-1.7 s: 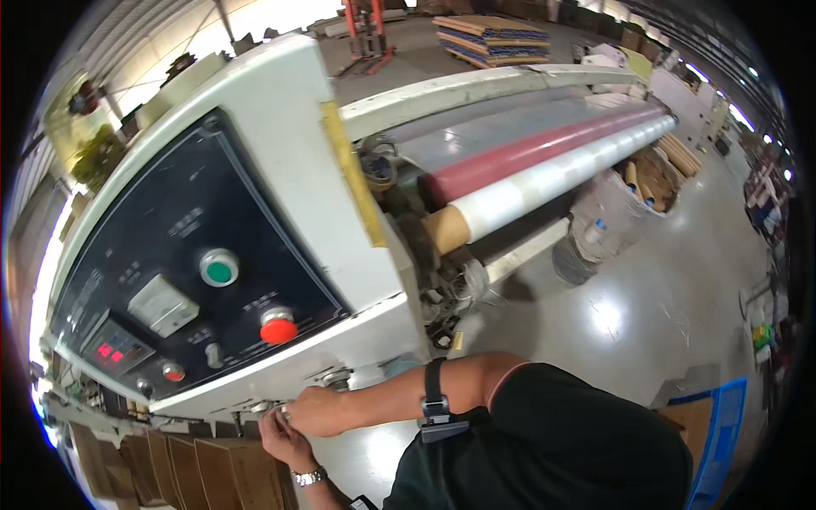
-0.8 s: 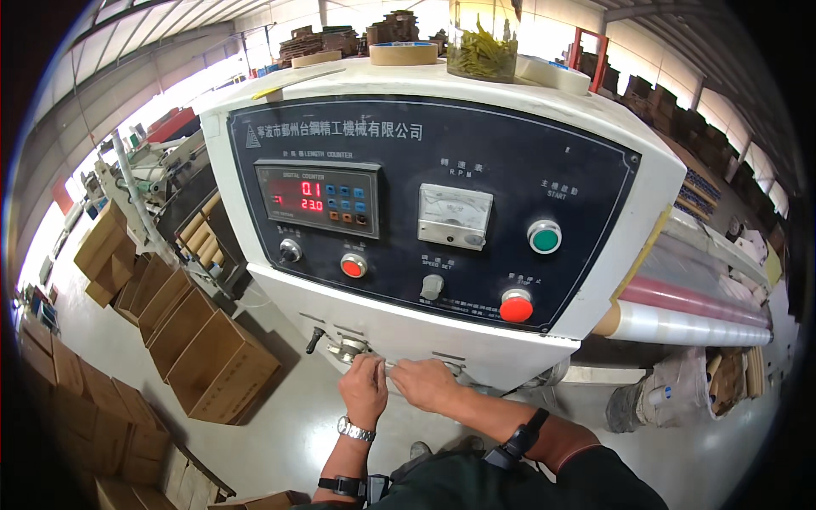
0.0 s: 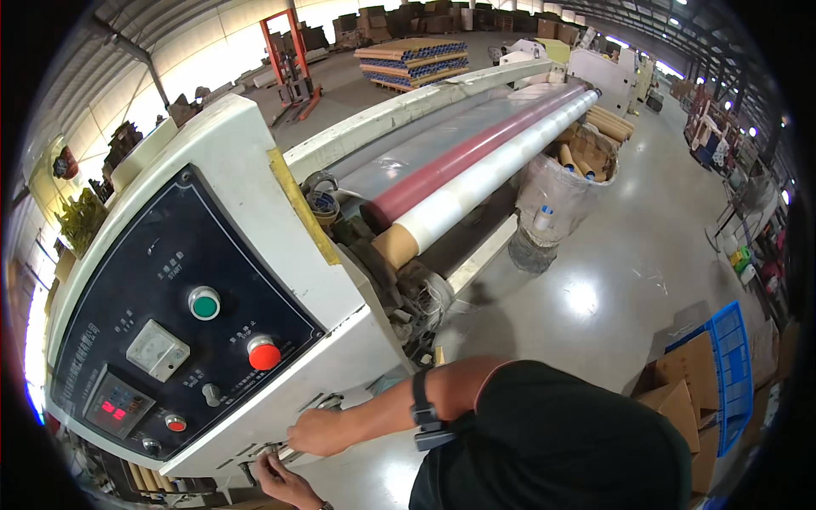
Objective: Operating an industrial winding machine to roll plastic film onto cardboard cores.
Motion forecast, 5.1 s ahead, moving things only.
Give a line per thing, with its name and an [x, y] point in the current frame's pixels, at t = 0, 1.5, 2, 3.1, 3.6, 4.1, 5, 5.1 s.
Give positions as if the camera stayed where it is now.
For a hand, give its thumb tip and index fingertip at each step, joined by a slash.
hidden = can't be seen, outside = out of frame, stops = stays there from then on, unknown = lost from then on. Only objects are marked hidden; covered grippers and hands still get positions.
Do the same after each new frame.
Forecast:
white plastic film roll: [500, 170] [514, 156] [508, 183] [485, 226] [485, 226] [525, 191] [537, 197] [534, 192]
clear plastic film sheet: [440, 147] [440, 147] [440, 147] [429, 163] [446, 151] [509, 114] stops
left hand: [273, 459]/[265, 455] [464, 212]/[453, 172] [469, 211]/[448, 180] [365, 238]/[358, 233] [347, 256]/[348, 252] [498, 149]/[488, 149] [518, 142]/[510, 142] [522, 135]/[516, 134]
right hand: [312, 446]/[309, 442] [541, 143]/[538, 138] [462, 92]/[458, 100] [408, 204]/[404, 206] [473, 166]/[472, 168] [541, 118]/[540, 118] [577, 75]/[577, 75] [562, 74]/[563, 75]

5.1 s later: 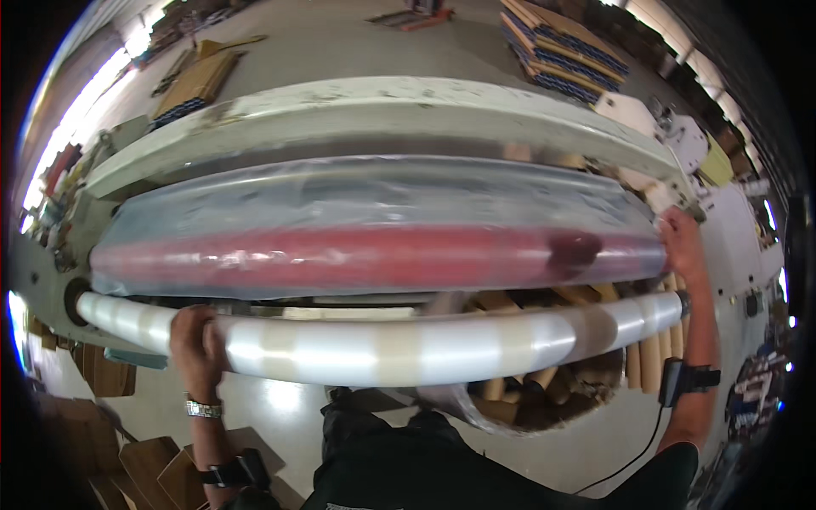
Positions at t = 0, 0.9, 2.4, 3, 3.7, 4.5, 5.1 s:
white plastic film roll: [383, 352] [275, 330] [477, 297] [592, 247] [625, 269] [703, 297] [655, 475]
hinged metal shaft support arm: [682, 217] hidden hidden [678, 198] [678, 198] hidden hidden
left hand: [212, 329]/[208, 318] [93, 318]/[99, 324] [139, 301]/[141, 283] [376, 344]/[384, 309] [533, 336]/[510, 316] [745, 322]/[746, 302] [704, 402]/[703, 393]
right hand: [662, 224]/[661, 227] [304, 364]/[303, 310] [505, 353]/[524, 319] [594, 319]/[621, 292] [709, 290]/[701, 274] [739, 346]/[737, 331] [691, 467]/[685, 467]

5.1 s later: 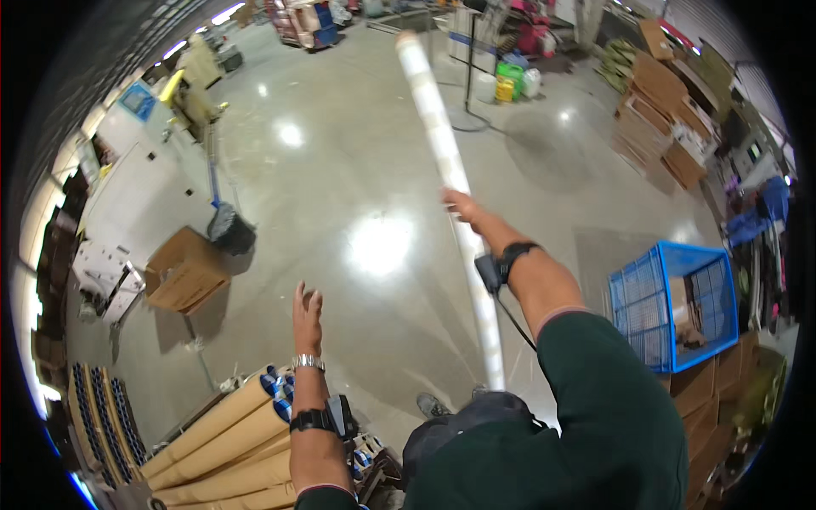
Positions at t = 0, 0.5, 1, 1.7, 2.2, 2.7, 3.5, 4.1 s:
white plastic film roll: [459, 204] [559, 238] [559, 238] [559, 238] [630, 243] [705, 215] [746, 242] [760, 272]
left hand: [310, 297]/[297, 285] [398, 389]/[382, 382] [464, 282]/[455, 272] [599, 292]/[605, 280] [600, 286]/[604, 279] [612, 252]/[604, 259] [669, 268]/[664, 280] [698, 306]/[691, 310]
right hand: [443, 188]/[442, 190] [549, 386]/[551, 383] [584, 389]/[584, 394] [609, 336]/[607, 343] [579, 335]/[573, 338] [624, 324]/[617, 328] [576, 438]/[555, 444] [669, 335]/[658, 333]

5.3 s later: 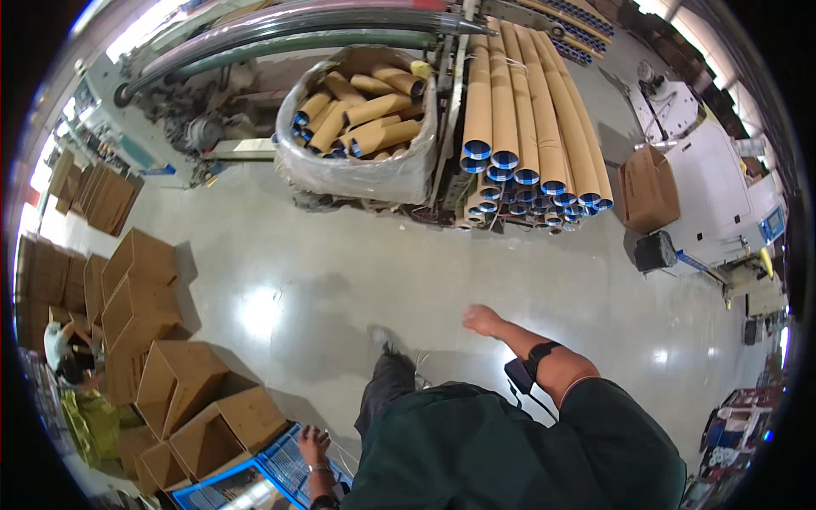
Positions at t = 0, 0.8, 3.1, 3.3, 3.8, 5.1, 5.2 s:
long cardboard core: hidden [495, 100] [425, 38] [382, 34] [382, 34] [380, 83] [381, 83]
short cardboard core: hidden hidden hidden [386, 110] [350, 78] [571, 86] [565, 83]
left hand: [315, 428]/[311, 425] [489, 163]/[483, 147] [361, 32]/[370, 31] [337, 123]/[321, 123] [331, 83]/[323, 84] [282, 31]/[292, 36] [292, 32]/[301, 35]
right hand: [467, 328]/[466, 324] [509, 148]/[506, 145] [583, 78]/[581, 80] [402, 60]/[396, 64] [398, 98]/[383, 69] [586, 103]/[581, 78] [584, 99]/[580, 74]

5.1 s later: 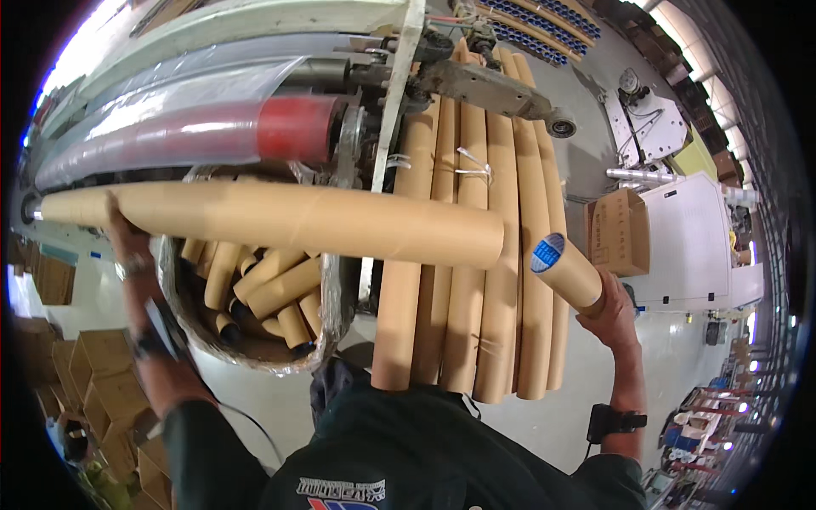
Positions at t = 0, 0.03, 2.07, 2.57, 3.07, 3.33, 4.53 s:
long cardboard core: [274, 214] [274, 216] [68, 192] stops
clear plastic film sheet: [179, 117] [179, 117] [179, 117] [165, 82] [167, 96] [174, 90] [154, 115]
left hand: [109, 198]/[128, 187] [120, 196]/[137, 184] [125, 400]/[126, 401] [43, 295]/[41, 297] unknown
right hand: [580, 311]/[591, 266] [581, 307]/[593, 262] [54, 223]/[51, 193] [54, 160]/[58, 141] [57, 169]/[60, 148] [63, 162]/[69, 143] [54, 174]/[60, 154]

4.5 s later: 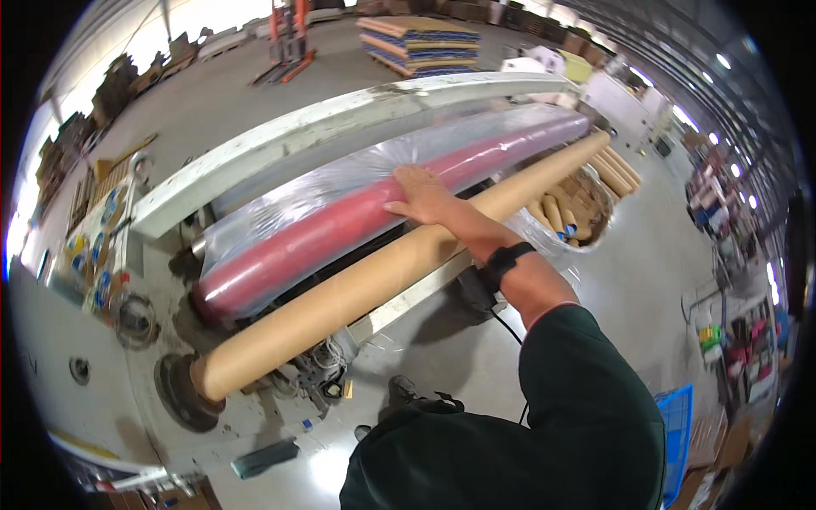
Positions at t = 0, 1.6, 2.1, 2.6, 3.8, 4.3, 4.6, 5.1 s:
right hand: [395, 206]/[404, 172] [396, 215]/[402, 178] [416, 311]/[416, 274] [410, 399]/[406, 385] [423, 401]/[423, 390] [433, 411]/[430, 404] [445, 380]/[443, 374] [485, 367]/[482, 364]

